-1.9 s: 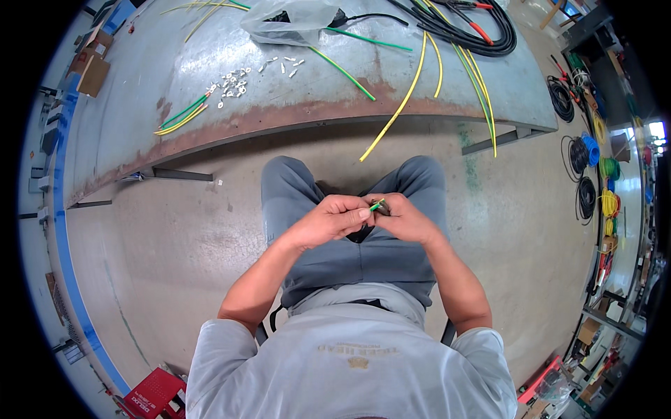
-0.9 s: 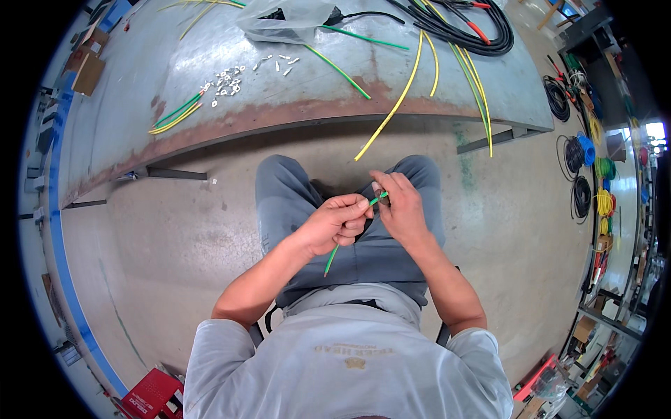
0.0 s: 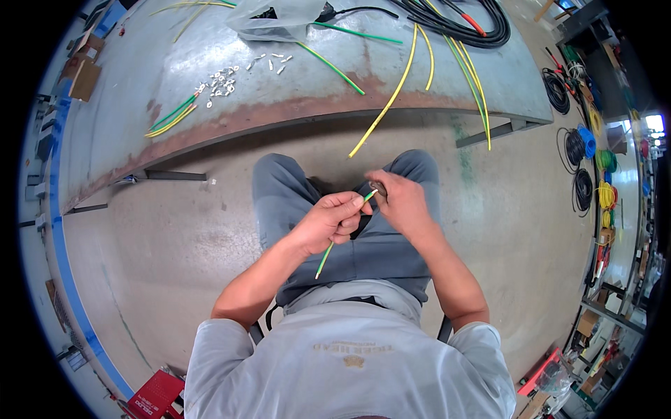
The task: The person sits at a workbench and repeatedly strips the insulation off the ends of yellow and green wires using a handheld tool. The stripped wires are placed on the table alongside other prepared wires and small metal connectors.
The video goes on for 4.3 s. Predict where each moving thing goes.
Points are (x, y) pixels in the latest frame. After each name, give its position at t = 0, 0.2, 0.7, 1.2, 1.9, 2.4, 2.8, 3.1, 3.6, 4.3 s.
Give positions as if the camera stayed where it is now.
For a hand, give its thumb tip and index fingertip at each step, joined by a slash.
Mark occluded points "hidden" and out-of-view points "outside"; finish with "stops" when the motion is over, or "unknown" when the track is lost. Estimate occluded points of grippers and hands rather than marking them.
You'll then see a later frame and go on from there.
dark-handled cutting pliers: (379, 189) (398, 178) (380, 188) (408, 185) (387, 186) (412, 167) (412, 176) (392, 182) (380, 190) (364, 203)
short green-yellow wire: (339, 230) (338, 229) (338, 227) (203, 134) (180, 114) stops
short yellow-green wire: (431, 57) (431, 57) (431, 57) (431, 57) (435, 54) (428, 72) (373, 201) (336, 203) (323, 213) (322, 221)
left hand: (358, 196)/(364, 211) (357, 195)/(364, 210) (355, 194)/(362, 208) (225, 123)/(222, 111) (431, 82)/(416, 73) (406, 85)/(403, 93) (366, 217)/(364, 215) (355, 191)/(364, 187) (354, 205)/(357, 199) (353, 211)/(354, 203)
right hand: (378, 179)/(376, 168) (385, 174)/(384, 161) (374, 185)/(369, 175) (387, 183)/(382, 174) (375, 189)/(370, 189) (400, 156)/(389, 157) (392, 170)/(385, 175) (376, 182)/(367, 184) (372, 195)/(373, 181) (367, 209)/(353, 171)

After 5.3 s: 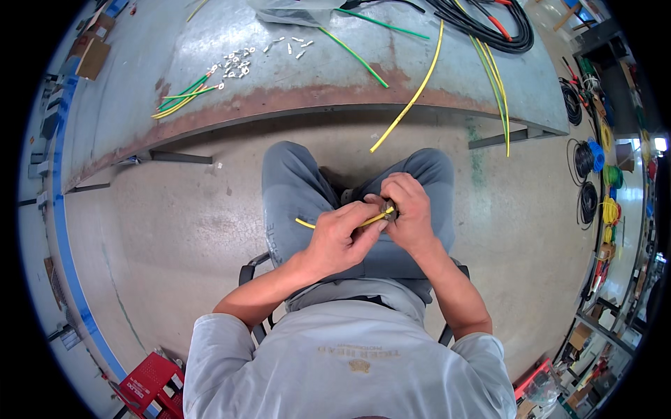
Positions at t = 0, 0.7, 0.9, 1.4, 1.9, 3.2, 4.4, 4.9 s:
dark-handled cutting pliers: (390, 211) (391, 210) (390, 208) (388, 198) (392, 204) (380, 197) (382, 189) (384, 190)
short yellow-green wire: (344, 225) (351, 229) (357, 233) (345, 230) (348, 236) (313, 184) (335, 203) (334, 209)
left hand: (378, 221)/(379, 211) (377, 219)/(384, 224) (376, 214)/(384, 229) (371, 200)/(377, 209) (372, 203)/(378, 217) (282, 150)/(293, 146) (363, 194)/(369, 185) (362, 197)/(369, 182)
right hand: (373, 198)/(387, 198) (373, 198)/(385, 194) (372, 194)/(385, 192) (382, 198)/(389, 189) (383, 203)/(381, 198) (358, 215)/(364, 209) (372, 197)/(366, 192) (373, 197)/(377, 194)

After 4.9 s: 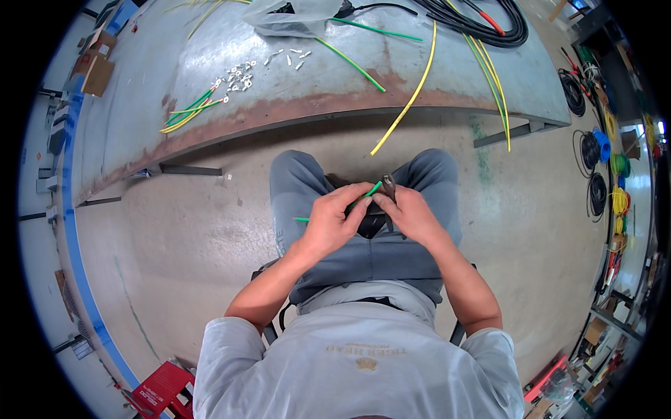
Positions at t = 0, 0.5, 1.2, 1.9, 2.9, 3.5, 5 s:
short yellow-green wire: (340, 213) (341, 218) (340, 218) (342, 220) (344, 224) stops
left hand: (367, 200)/(372, 184) (368, 206)/(374, 190) (369, 207)/(373, 193) (372, 211)/(377, 196) (374, 217)/(381, 202) (378, 221)/(387, 204) (374, 225)/(384, 202)
right hand: (378, 199)/(383, 196) (385, 203)/(378, 168) (388, 204)/(378, 164) (385, 200)/(378, 173) (383, 198)/(381, 182) (374, 197)/(385, 192) (384, 192)/(380, 186)

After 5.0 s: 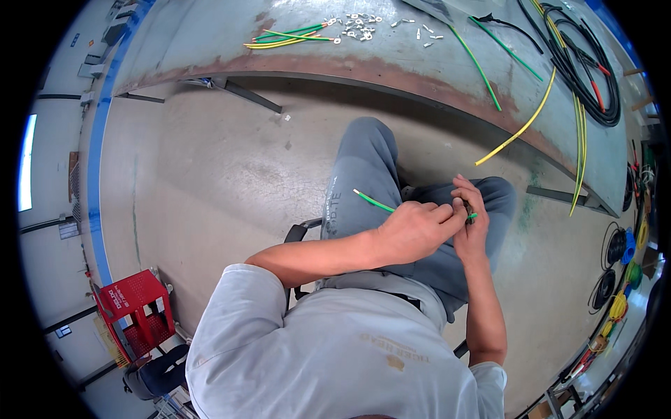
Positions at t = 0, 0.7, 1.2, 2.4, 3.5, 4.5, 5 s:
dark-handled cutting pliers: (467, 213) (467, 214) (465, 208) (475, 214) (467, 214) (495, 214) (510, 204)
short yellow-green wire: (411, 217) (421, 221) (425, 222) (434, 223) (415, 208) (385, 143) (291, 32)
left hand: (439, 228)/(460, 211) (451, 225)/(461, 214) (450, 224)/(459, 214) (451, 209)/(448, 225) (444, 214)/(434, 213) (407, 145)/(411, 137) (366, 51)/(360, 39)
right hand: (457, 200)/(456, 193) (460, 208)/(462, 175) (457, 205)/(460, 174) (456, 202)/(471, 203) (449, 212)/(459, 212) (481, 190)/(472, 208) (493, 189)/(490, 193)

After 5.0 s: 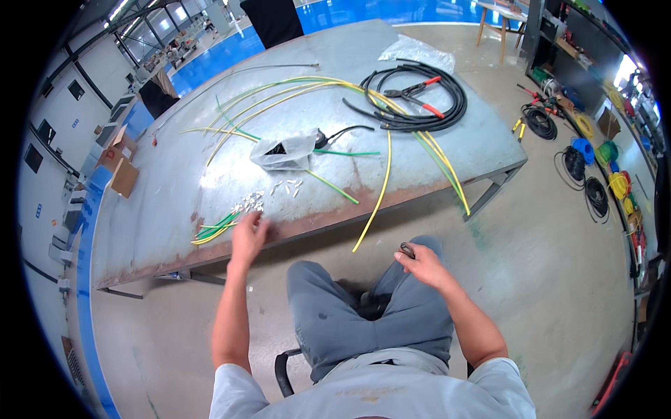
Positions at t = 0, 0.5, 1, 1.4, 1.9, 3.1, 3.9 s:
dark-handled cutting pliers: (408, 253) (470, 148) (465, 156) stops
clear plastic bag of black parts: (283, 153) (283, 153) (283, 153) (283, 153) (242, 123) (208, 179) (208, 179)
long green-yellow wire: (319, 151) (319, 151) (319, 151) (319, 151) (319, 151) (244, 149) (247, 174)
left hand: (264, 221)/(257, 214) (386, 218)/(387, 224) (400, 224)/(399, 228) (300, 169)/(271, 144) (216, 112)/(218, 111) (276, 225)/(265, 208) (353, 197)/(358, 179)
right hand: (395, 254)/(401, 257) (458, 157)/(470, 151) (409, 184)/(417, 174) (403, 172)/(409, 173) (408, 171)/(413, 173) (349, 176)/(358, 170) (392, 201)/(398, 194)

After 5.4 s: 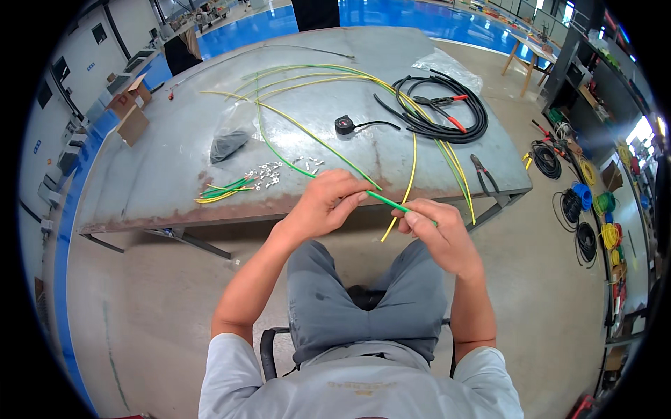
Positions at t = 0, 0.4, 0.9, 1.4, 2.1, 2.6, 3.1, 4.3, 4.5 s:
left hand: (362, 196)/(371, 189) (371, 193)/(381, 183) (377, 195)/(386, 183) (388, 197)/(392, 186) (396, 191)/(397, 181) (396, 203)/(398, 187) (381, 192)/(390, 175) (362, 247)/(352, 221) (356, 244)/(355, 216)
right hand: (408, 218)/(399, 215) (386, 228)/(400, 220) (399, 225)/(403, 225) (416, 226)/(419, 224) (407, 232)/(420, 210) (427, 212)/(428, 225) (384, 249)/(384, 232) (372, 242)/(370, 232) (368, 238)/(362, 227)

